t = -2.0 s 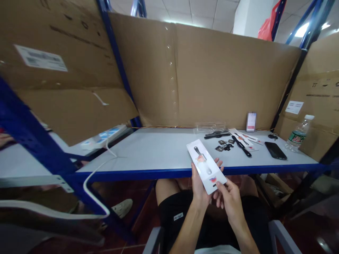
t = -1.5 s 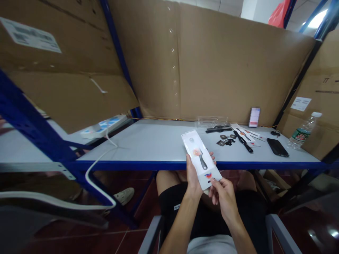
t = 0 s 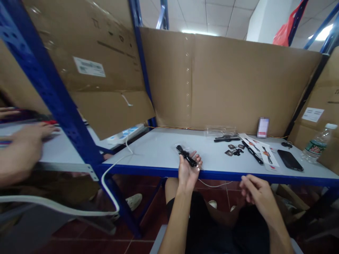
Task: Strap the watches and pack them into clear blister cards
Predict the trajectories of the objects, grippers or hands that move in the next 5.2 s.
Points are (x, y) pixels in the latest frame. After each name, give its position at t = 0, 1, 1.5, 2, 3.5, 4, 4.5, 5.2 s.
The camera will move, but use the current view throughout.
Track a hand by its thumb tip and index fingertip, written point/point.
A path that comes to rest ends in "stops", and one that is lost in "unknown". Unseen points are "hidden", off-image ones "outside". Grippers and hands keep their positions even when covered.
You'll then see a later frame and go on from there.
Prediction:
black watch-shaped tool with two handles: (187, 157) (228, 151) (259, 163) (252, 162) (209, 147) (210, 147) (212, 148) (217, 153)
clear plastic blister tray: (186, 154) (224, 154) (125, 114) (191, 139) stops
left hand: (182, 154)/(195, 151) (224, 159)/(222, 156) (166, 151)/(138, 132) (192, 140)/(185, 132) (211, 149)/(207, 157) (213, 150)/(208, 158) (213, 150)/(210, 158) (214, 157)/(214, 160)
right hand: (240, 175)/(241, 189) (226, 154)/(222, 157) (260, 162)/(253, 162) (254, 161)/(246, 162) (249, 197)/(249, 197) unknown

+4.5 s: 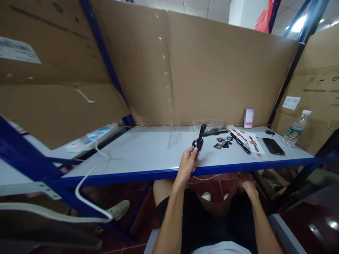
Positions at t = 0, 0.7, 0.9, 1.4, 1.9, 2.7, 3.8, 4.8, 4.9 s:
black watch-shaped tool with two handles: (199, 143) (205, 148) (207, 149) stops
left hand: (200, 145)/(198, 153) (202, 152)/(203, 155) stops

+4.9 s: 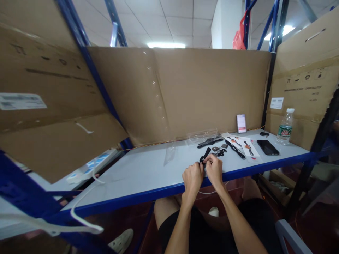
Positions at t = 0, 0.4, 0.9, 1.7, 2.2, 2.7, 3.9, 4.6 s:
left hand: (200, 164)/(199, 169) (200, 164)/(199, 169) (200, 164)/(199, 170) (201, 164)/(200, 169) (200, 164)/(200, 169) (196, 161)/(199, 166) (193, 161)/(194, 163) (194, 161)/(197, 163)
right hand: (209, 163)/(205, 162) (208, 163)/(204, 163) (209, 162)/(205, 163) (204, 161)/(204, 159) (231, 159)/(228, 156) (196, 154)/(201, 157) (194, 156)/(200, 159) (199, 154)/(204, 157)

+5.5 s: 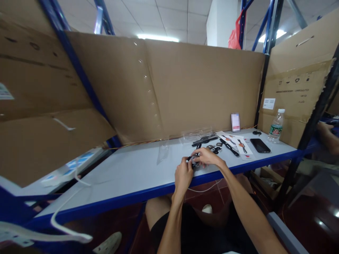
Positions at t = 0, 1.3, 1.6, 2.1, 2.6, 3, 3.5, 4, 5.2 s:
black watch-shaped tool with two handles: (192, 160) (193, 157) (186, 156) (187, 154) stops
small square metal plate: (195, 158) (217, 147) hidden hidden hidden hidden hidden hidden hidden
left hand: (190, 161)/(191, 160) (190, 162)/(193, 159) (186, 158)/(184, 157) (186, 159)/(185, 158) (189, 159)/(190, 166) (188, 160)/(191, 163) (188, 162)/(193, 163) (189, 162)/(193, 163) (177, 161)/(179, 161)
right hand: (193, 161)/(189, 158) (219, 146)/(218, 144) (211, 149)/(211, 151) (192, 164)/(193, 165) (193, 159)/(196, 159) (203, 152)/(206, 152) (241, 147)/(245, 146) (237, 145)/(242, 144) (162, 148)/(166, 152)

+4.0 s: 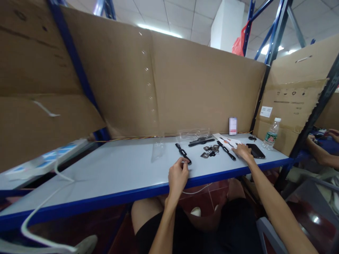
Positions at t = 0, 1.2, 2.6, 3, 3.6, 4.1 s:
black watch-shaped tool with two handles: (183, 153) (183, 153) (183, 153) (183, 153) (186, 155) (191, 154)
clear plastic blister tray: (158, 149) (153, 148) (183, 138) (176, 148) (175, 151) (174, 154)
left hand: (185, 163)/(189, 164) (174, 161)/(176, 161) (172, 158)/(172, 159) (166, 164)/(166, 165) (175, 161)/(177, 162) (196, 157)/(200, 164)
right hand: (233, 149)/(238, 148) (157, 145)/(161, 150) (190, 136)/(189, 134) (182, 141)/(183, 144) (188, 163)/(189, 161) (193, 165)/(189, 171)

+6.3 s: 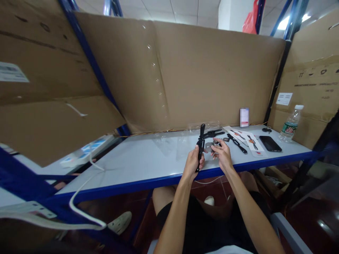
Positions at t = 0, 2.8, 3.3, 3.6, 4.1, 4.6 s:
small square metal plate: (217, 144) (202, 145) stops
left hand: (200, 143)/(206, 151) (204, 147)/(202, 153) (203, 146)/(200, 152) (202, 147)/(197, 154) (202, 145)/(199, 151) (204, 146)/(201, 152)

